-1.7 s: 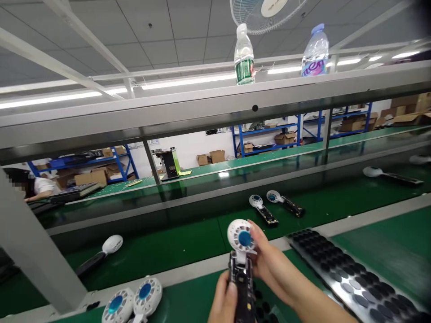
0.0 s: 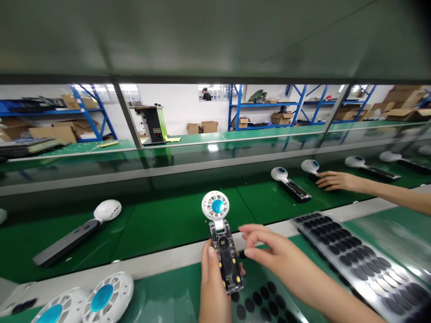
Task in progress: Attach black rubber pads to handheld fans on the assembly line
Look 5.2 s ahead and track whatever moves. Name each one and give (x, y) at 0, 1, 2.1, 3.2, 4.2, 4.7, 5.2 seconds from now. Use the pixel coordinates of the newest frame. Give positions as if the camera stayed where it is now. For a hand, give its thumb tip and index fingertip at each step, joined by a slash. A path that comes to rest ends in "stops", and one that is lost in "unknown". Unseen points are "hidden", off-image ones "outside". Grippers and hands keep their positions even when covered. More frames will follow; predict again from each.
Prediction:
handheld fan with white head and dark handle: (222, 240) (229, 239) (229, 240) (238, 208) (314, 184) stops
handheld fan with white head and dark handle: (79, 232) (79, 232) (79, 232) (172, 201) (209, 269) (217, 294) (221, 298)
left hand: (210, 245)/(217, 239) (214, 245)/(215, 241) (211, 247)/(213, 241) (180, 211)/(174, 202) (206, 247)/(212, 252) (216, 276)/(214, 273) (228, 292)/(214, 281)
right hand: (247, 251)/(251, 259) (235, 239)/(240, 250) (236, 241)/(238, 249) (234, 206)/(234, 198) (249, 297)/(240, 298) (253, 292)/(246, 301) (256, 289)/(242, 289)

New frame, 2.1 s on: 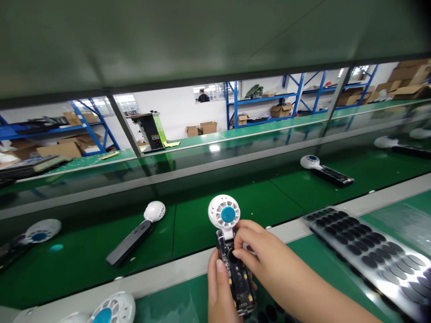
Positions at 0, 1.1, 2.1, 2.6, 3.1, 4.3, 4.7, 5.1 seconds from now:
handheld fan with white head and dark handle: (231, 251) (241, 212) (321, 179) stops
handheld fan with white head and dark handle: (138, 233) (171, 210) (212, 288) (225, 313) (229, 320) outside outside outside
left hand: (215, 257)/(218, 249) (180, 220)/(173, 210) (208, 260)/(216, 263) (222, 290)/(221, 285) (236, 310)/(221, 295) (238, 313)/(232, 290) (234, 311)/(233, 293) (233, 309)/(231, 292)
right hand: (241, 249)/(243, 259) (237, 208)/(237, 199) (262, 310)/(251, 311) (266, 304)/(259, 315) (267, 303)/(252, 304) (258, 322)/outside outside outside

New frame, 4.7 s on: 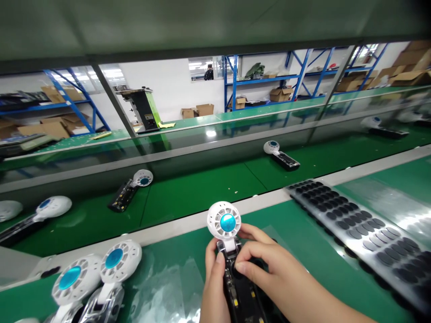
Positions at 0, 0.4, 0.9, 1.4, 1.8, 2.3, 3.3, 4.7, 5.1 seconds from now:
handheld fan with white head and dark handle: hidden (230, 254) (227, 252) (223, 255) hidden (228, 173) (318, 129) stops
handheld fan with white head and dark handle: (131, 190) (131, 190) (131, 190) (131, 190) (131, 190) (175, 168) (223, 221) (238, 230) (241, 224)
left hand: (221, 247)/(221, 239) (221, 246)/(220, 238) (220, 248)/(221, 239) (219, 246)/(220, 238) (216, 254)/(216, 238) (194, 176)/(191, 168) (221, 214)/(231, 220) (233, 224)/(235, 221) (227, 224)/(231, 218)
right hand: (240, 262)/(240, 275) (242, 266)/(241, 277) (240, 265)/(240, 276) (242, 262)/(228, 246) (235, 276)/(224, 233) (223, 174)/(223, 169) (275, 270)/(259, 235) (241, 195)/(247, 196) (242, 224)/(246, 235)

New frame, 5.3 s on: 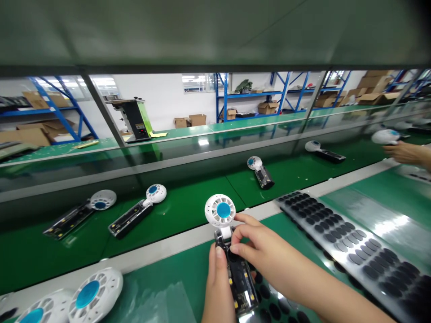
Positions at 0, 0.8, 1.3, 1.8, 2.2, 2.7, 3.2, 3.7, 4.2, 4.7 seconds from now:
handheld fan with white head and dark handle: (230, 251) (227, 253) (225, 254) (239, 212) (228, 174) (245, 174) stops
handheld fan with white head and dark handle: (137, 210) (137, 210) (137, 210) (137, 210) (191, 199) (225, 225) (225, 226) (231, 225) stops
left hand: (218, 244)/(224, 235) (216, 244)/(224, 236) (215, 243)/(223, 236) (202, 222)/(203, 211) (186, 199)/(184, 199) (220, 223)/(226, 230) (221, 229)/(226, 233) (218, 230)/(224, 226) (218, 230)/(220, 225) (217, 230)/(220, 228)
right hand: (234, 244)/(236, 255) (234, 247)/(235, 255) (230, 248)/(227, 227) (239, 207)/(236, 196) (227, 175)/(228, 173) (260, 248)/(254, 248) (268, 264)/(258, 265) (241, 223)/(244, 231) (236, 222)/(238, 231) (237, 223)/(237, 231)

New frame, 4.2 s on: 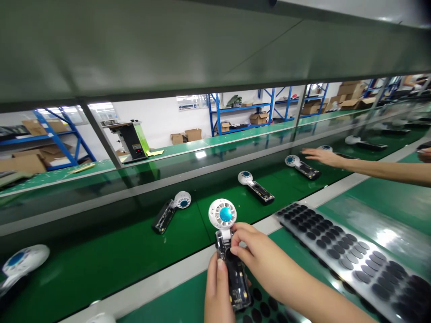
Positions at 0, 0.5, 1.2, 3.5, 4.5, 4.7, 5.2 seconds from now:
handheld fan with white head and dark handle: (229, 251) (228, 252) (226, 252) (266, 192) stops
handheld fan with white head and dark handle: (172, 211) (172, 211) (172, 211) (203, 295) (224, 311) stops
left hand: (218, 255)/(221, 248) (217, 255)/(221, 251) (214, 256)/(218, 250) (197, 248)/(224, 248) (226, 257)/(230, 252) stops
right hand: (236, 246)/(237, 256) (237, 247)/(237, 256) (232, 254)/(228, 235) unknown

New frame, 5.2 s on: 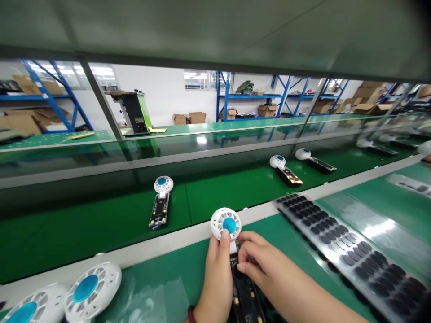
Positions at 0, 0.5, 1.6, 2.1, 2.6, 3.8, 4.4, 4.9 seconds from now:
handheld fan with white head and dark handle: (286, 171) (286, 171) (286, 171) (309, 160) (276, 157) (193, 192) (208, 184) (216, 182)
handheld fan with white head and dark handle: (236, 264) (236, 262) (246, 194) (251, 165) stops
handheld fan with white head and dark handle: (161, 202) (161, 202) (161, 202) (161, 202) (161, 202) (229, 181) (244, 198) (210, 245)
left hand: (225, 229)/(229, 224) (225, 229)/(228, 222) (214, 228)/(211, 217) unknown
right hand: (243, 264)/(245, 273) (243, 265)/(245, 272) (236, 199)/(236, 190) (297, 162)/(302, 158) (280, 169)/(277, 170) (230, 189)/(233, 181) (247, 223)/(249, 200) (244, 261)/(234, 260)

